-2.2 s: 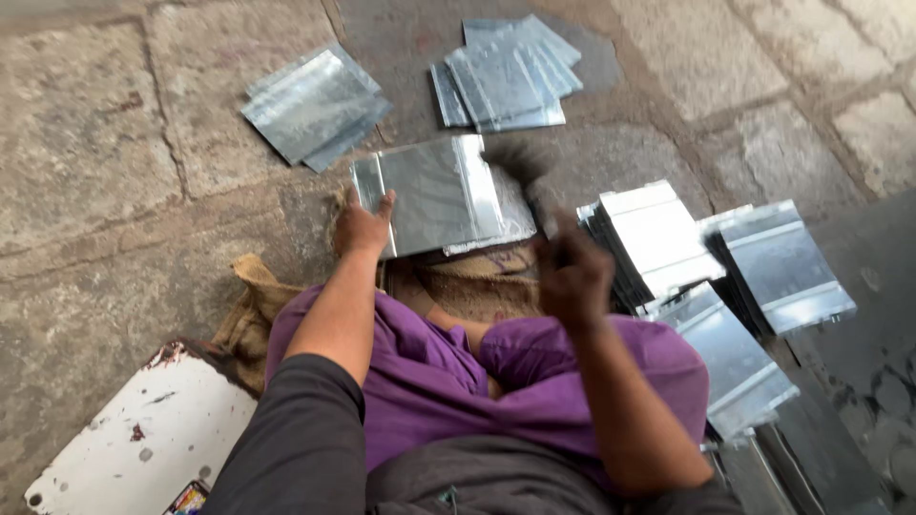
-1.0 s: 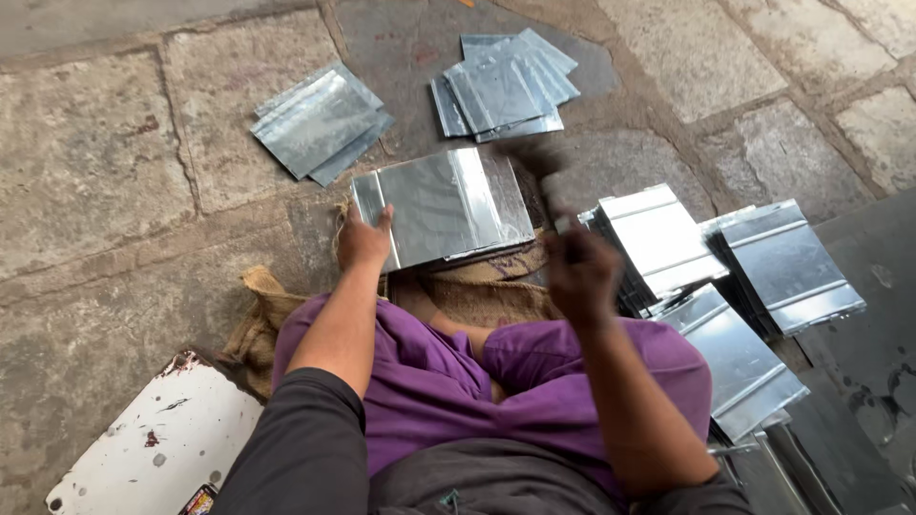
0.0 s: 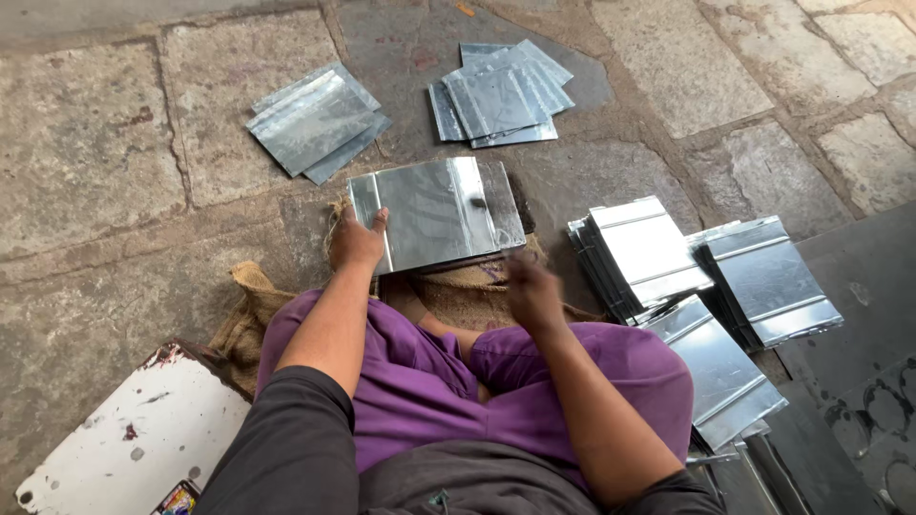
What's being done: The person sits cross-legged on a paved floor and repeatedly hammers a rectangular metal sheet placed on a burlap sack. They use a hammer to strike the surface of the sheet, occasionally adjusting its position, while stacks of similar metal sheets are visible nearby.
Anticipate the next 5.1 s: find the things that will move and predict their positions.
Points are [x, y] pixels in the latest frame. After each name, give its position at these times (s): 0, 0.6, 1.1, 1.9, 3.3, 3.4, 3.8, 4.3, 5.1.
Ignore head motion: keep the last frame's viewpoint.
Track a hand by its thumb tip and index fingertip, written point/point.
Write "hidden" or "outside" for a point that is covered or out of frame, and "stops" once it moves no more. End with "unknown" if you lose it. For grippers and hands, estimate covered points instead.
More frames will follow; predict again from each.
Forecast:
ball-peen hammer: [495, 229] [489, 229] [602, 223] [506, 193] [544, 188] [495, 199] [479, 197] [489, 183] [485, 179]
ridged rectangular metal sheet: [422, 215] [424, 222] [423, 220] [425, 225] stops
right hand: [523, 259]/[524, 250] [525, 259]/[521, 252] [552, 247]/[546, 244] [518, 235]/[521, 226] [532, 226]/[534, 211] [514, 226]/[518, 216] [505, 223]/[509, 207] [504, 223]/[511, 206] [501, 211]/[506, 201]

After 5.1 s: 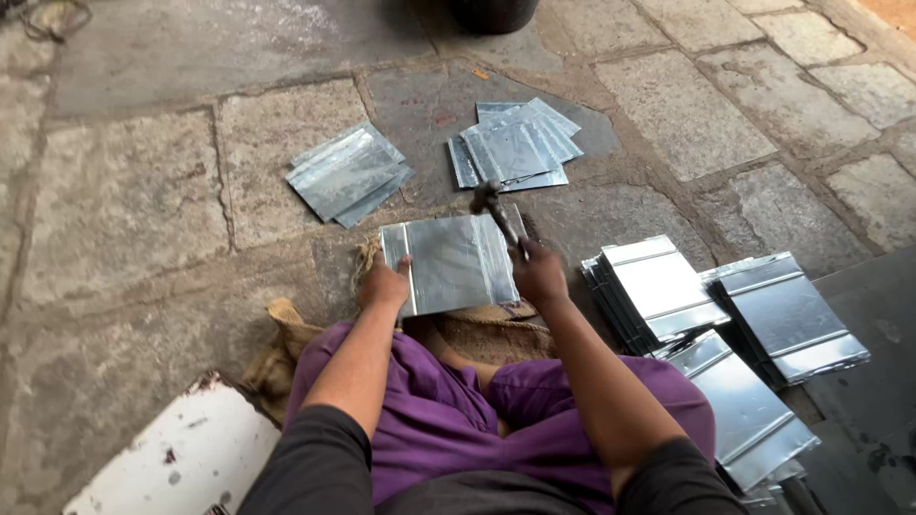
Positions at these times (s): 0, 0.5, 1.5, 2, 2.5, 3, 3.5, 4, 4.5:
ball-peen hammer: [498, 217] [503, 203] [562, 227] [576, 198] [507, 226] [492, 234] [586, 194] [547, 258] [544, 256]
ridged rectangular metal sheet: [448, 265] [447, 267] [443, 254] [436, 256] [435, 262] [436, 261] [436, 263] [440, 257] [435, 238]
left hand: [409, 259]/[382, 260] [407, 259]/[383, 257] [384, 256]/[383, 271] [405, 255]/[369, 252] [411, 262]/[364, 252] [411, 262]/[366, 252] [407, 260]/[368, 251] [383, 257]/[382, 266] [422, 279]/[418, 294]
right hand: [514, 246]/[518, 237] [516, 239]/[522, 227] [558, 266]/[559, 266] [575, 247]/[577, 240] [527, 262]/[524, 251] [512, 268]/[517, 257] [564, 242]/[570, 229] [548, 290]/[553, 292] [545, 289]/[547, 289]

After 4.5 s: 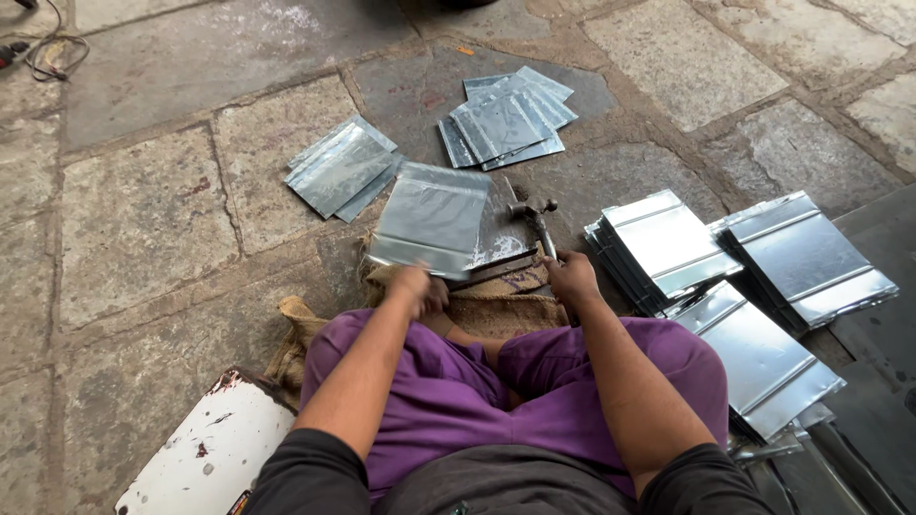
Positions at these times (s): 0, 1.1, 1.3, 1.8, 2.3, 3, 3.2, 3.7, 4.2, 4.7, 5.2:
ball-peen hammer: [541, 226] [529, 224] [534, 215] [717, 173] [532, 183] [543, 148] [690, 40] [566, 128] [527, 211] [591, 208] [738, 127]
ridged rectangular metal sheet: [431, 219] [464, 253] [447, 247] [431, 241] [427, 239] [431, 236] [431, 238] [435, 242] [433, 239] [428, 235] [424, 232]
left hand: [421, 260]/[420, 275] [434, 236]/[388, 211] [421, 235]/[385, 232] [408, 234]/[360, 233] [405, 232]/[357, 232] [406, 229]/[360, 220] [405, 230]/[359, 222] [408, 232]/[364, 224] [402, 230]/[360, 226] [395, 227]/[355, 226] [391, 226]/[365, 229]
right hand: [544, 259]/[547, 259] [528, 262]/[535, 245] [533, 254]/[538, 239] [655, 197]/[647, 187] [535, 216]/[542, 204] [544, 194]/[553, 192] [620, 145]/[633, 124] [569, 177]/[576, 172] [539, 233]/[539, 239] [560, 228]/[568, 215] [621, 188]/[633, 160]

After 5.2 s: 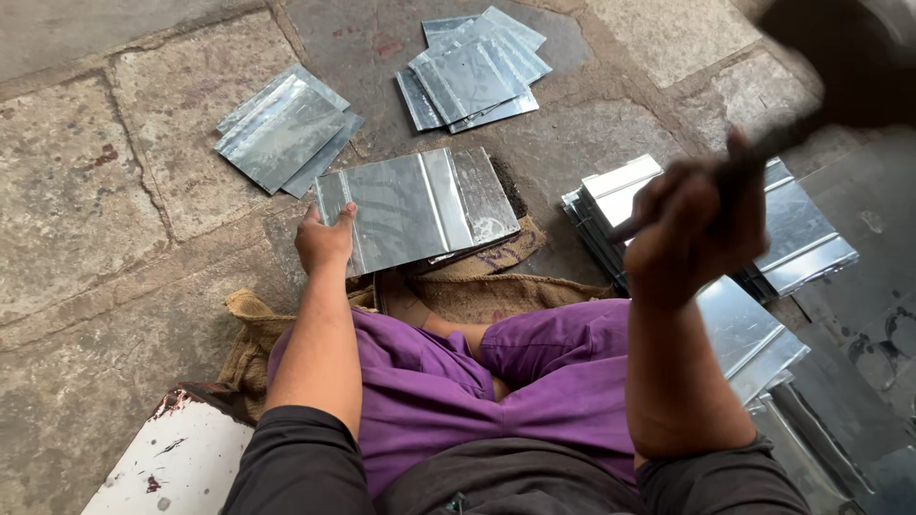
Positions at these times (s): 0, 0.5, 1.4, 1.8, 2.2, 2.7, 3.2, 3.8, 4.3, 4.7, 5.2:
ball-peen hammer: [801, 126] [595, 111] [498, 234] [500, 243] [682, 142] [534, 168] [513, 200] [538, 201] [528, 203] [636, 137] [505, 194]
ridged rectangular metal sheet: [394, 212] [390, 211] [390, 208] [391, 206] [407, 218] [403, 227] [403, 220] [431, 209] [431, 210] [379, 202] [385, 199]
left hand: [356, 207]/[322, 208] [350, 206]/[322, 215] [349, 202]/[321, 221] [349, 202]/[317, 219] [363, 205]/[325, 214] [359, 211]/[322, 220] [354, 210]/[322, 222] [361, 214]/[370, 212] [392, 210]/[360, 209] [339, 207]/[306, 187] [343, 205]/[300, 191]
right hand: [651, 187]/[664, 153] [593, 192]/[589, 202] [515, 256]/[518, 242] [515, 267]/[518, 259] [627, 218]/[614, 200] [535, 213]/[529, 216] [524, 229]/[528, 229] [540, 222]/[535, 230] [527, 229]/[530, 234] [607, 213]/[609, 194] [519, 240]/[526, 216]

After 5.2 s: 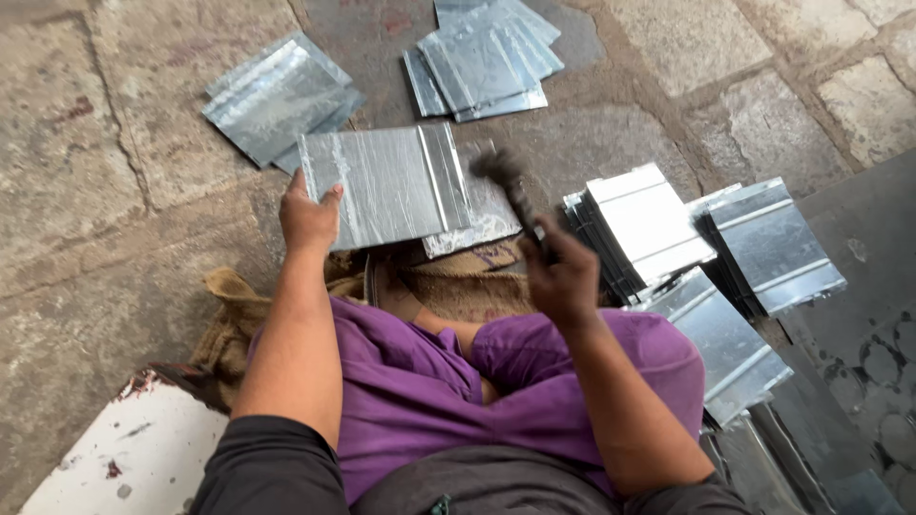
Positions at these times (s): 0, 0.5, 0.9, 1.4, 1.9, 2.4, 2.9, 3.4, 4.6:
ball-peen hammer: [515, 193] [517, 197] [510, 217] [504, 211] [491, 214] [488, 217] [497, 209] [513, 207] [505, 193]
ridged rectangular metal sheet: [385, 186] [383, 183] [386, 190] [384, 188] [382, 189] [383, 193] [383, 196] [384, 199] [388, 208]
right hand: [525, 242]/[534, 217] [522, 244]/[527, 229] [524, 256]/[526, 240] [509, 246]/[514, 239] [502, 247]/[503, 235] [506, 243]/[511, 223] [513, 244]/[517, 224] [515, 240]/[522, 218] [510, 235]/[513, 220]

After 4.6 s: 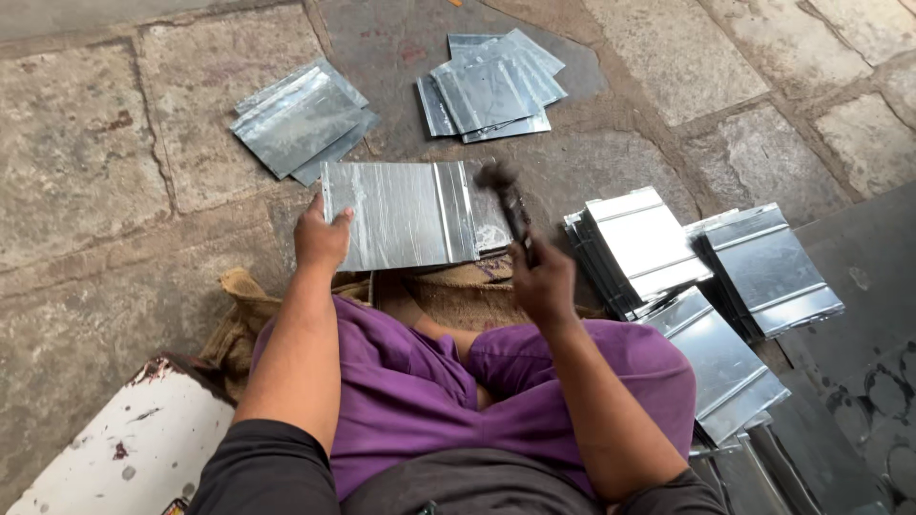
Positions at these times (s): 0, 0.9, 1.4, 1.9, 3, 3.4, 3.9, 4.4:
ball-peen hammer: [510, 202] [504, 209] [507, 202] [532, 207] [503, 200] [568, 185] [580, 169] [564, 159]
right hand: [514, 242]/[518, 228] [514, 240]/[518, 232] [517, 238]/[522, 219] [526, 239]/[525, 231] [516, 234]/[516, 222] [549, 224]/[546, 216] [555, 216]/[559, 202] [544, 212]/[551, 194]

